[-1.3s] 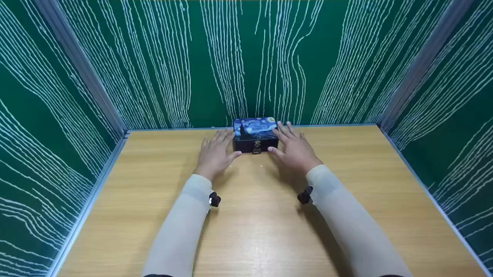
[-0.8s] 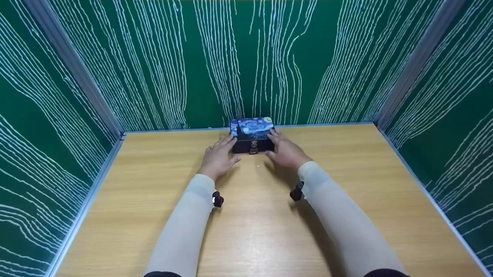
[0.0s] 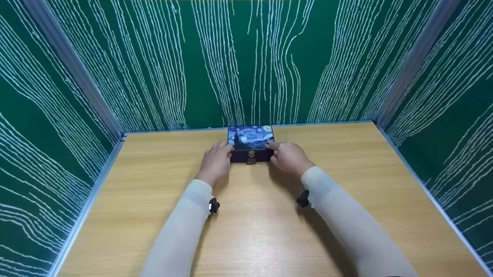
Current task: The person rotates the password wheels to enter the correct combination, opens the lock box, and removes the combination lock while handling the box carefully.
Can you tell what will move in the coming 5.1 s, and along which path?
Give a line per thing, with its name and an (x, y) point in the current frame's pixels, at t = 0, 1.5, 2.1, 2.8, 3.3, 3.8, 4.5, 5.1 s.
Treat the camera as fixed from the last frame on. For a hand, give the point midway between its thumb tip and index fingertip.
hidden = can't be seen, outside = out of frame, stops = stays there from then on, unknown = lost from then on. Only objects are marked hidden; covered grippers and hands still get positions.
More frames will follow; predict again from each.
Starry Night tin box: (250, 143) (252, 157) (253, 159) stops
small combination padlock: (251, 161) (253, 176) (254, 178) (255, 183) stops
left hand: (242, 151) (250, 166) (250, 166) (253, 172) (259, 187) (263, 186) stops
right hand: (279, 149) (282, 161) (277, 164) (278, 168) (274, 188) (273, 193) (268, 188) (272, 184)

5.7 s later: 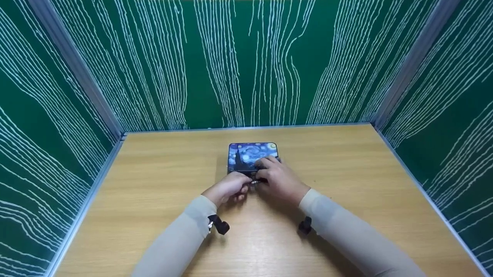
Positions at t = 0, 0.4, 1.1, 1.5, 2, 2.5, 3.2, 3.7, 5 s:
small combination padlock: (254, 182) (255, 176) (256, 172) stops
left hand: (261, 182) (258, 172) (264, 170) stops
right hand: (265, 180) (269, 175) (267, 170) stops

